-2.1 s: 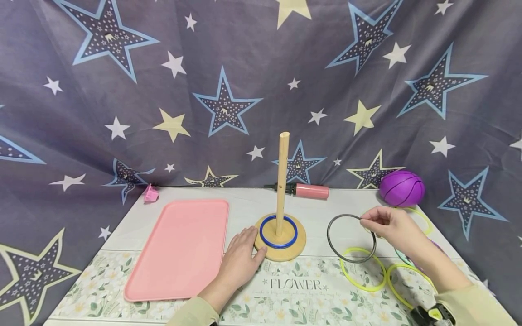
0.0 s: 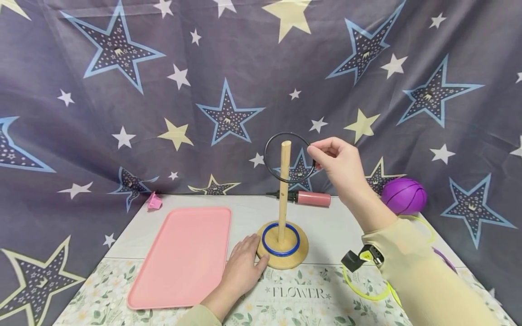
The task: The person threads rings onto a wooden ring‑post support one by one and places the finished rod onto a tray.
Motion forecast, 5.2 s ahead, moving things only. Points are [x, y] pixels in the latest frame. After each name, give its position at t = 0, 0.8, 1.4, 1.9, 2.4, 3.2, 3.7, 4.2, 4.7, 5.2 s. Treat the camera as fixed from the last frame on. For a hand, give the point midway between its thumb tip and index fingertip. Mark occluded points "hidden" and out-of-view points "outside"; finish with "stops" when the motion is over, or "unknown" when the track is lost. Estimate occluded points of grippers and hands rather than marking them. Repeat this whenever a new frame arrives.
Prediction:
black plastic ring: [290, 158] [285, 174] [284, 194] [283, 209] [281, 215] [281, 223] [280, 232] stops
right hand: [304, 149] [298, 167] [295, 187] [294, 202] [291, 208] [290, 215] [289, 221] [289, 223] stops

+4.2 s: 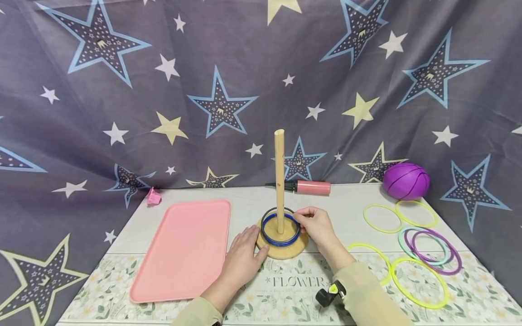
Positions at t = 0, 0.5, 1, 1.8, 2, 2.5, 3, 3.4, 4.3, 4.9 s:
right hand: [289, 214] [289, 216] [289, 218] [288, 218] [288, 218] [291, 216] [301, 215] [314, 217] [357, 227] [368, 238]

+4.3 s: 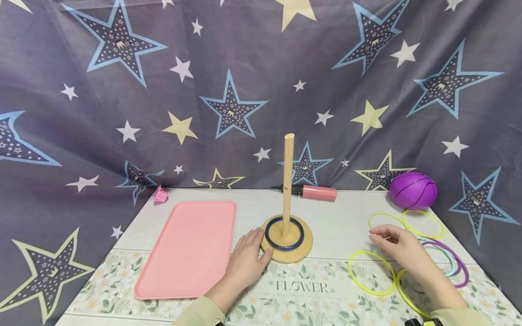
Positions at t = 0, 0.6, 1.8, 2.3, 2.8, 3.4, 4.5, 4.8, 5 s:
neon yellow plastic ring: [372, 273] [372, 273] [372, 273] [379, 275] [368, 261] [355, 223] [334, 198] [329, 192] [325, 190]
right hand: [363, 233] [373, 245] [373, 258] [372, 255] [368, 242] [366, 212] [353, 189] [347, 184] [344, 181]

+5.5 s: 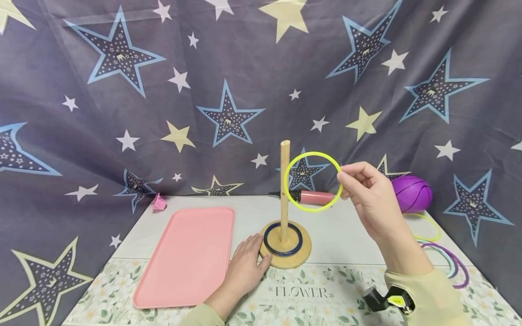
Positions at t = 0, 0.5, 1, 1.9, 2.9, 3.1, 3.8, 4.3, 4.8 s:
neon yellow plastic ring: [313, 181] [302, 167] [299, 155] [290, 166] [286, 196] [285, 200] [285, 212] [286, 219] [286, 226]
right hand: [333, 174] [323, 161] [320, 151] [307, 163] [299, 191] [298, 195] [297, 207] [297, 213] [296, 218]

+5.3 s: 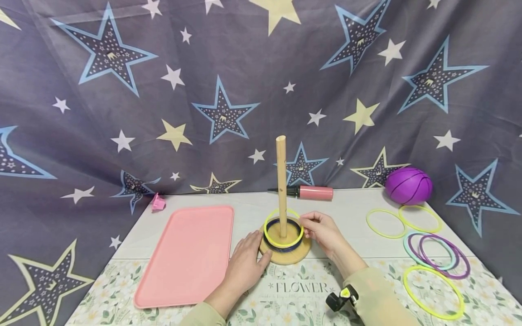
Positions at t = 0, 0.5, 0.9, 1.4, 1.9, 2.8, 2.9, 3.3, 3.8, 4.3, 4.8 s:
right hand: [293, 219] [293, 222] [293, 223] [293, 222] [293, 222] [294, 223] [295, 222] [303, 219] [328, 218] [368, 228] [402, 241]

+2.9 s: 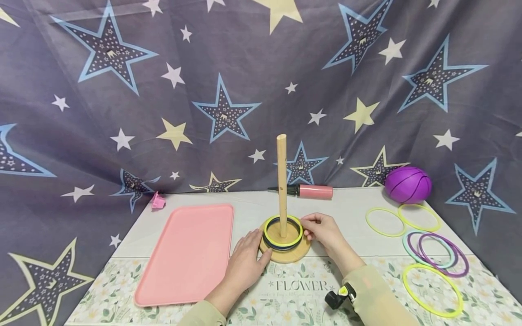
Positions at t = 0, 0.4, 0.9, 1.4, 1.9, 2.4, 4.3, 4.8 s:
neon yellow plastic ring: [432, 290] [432, 290] [432, 290] [432, 290] [432, 290] [432, 290] [437, 294] [425, 281]
right hand: [296, 221] [303, 218] [329, 217] [368, 227] [402, 240] [428, 262] [434, 275] [427, 260]

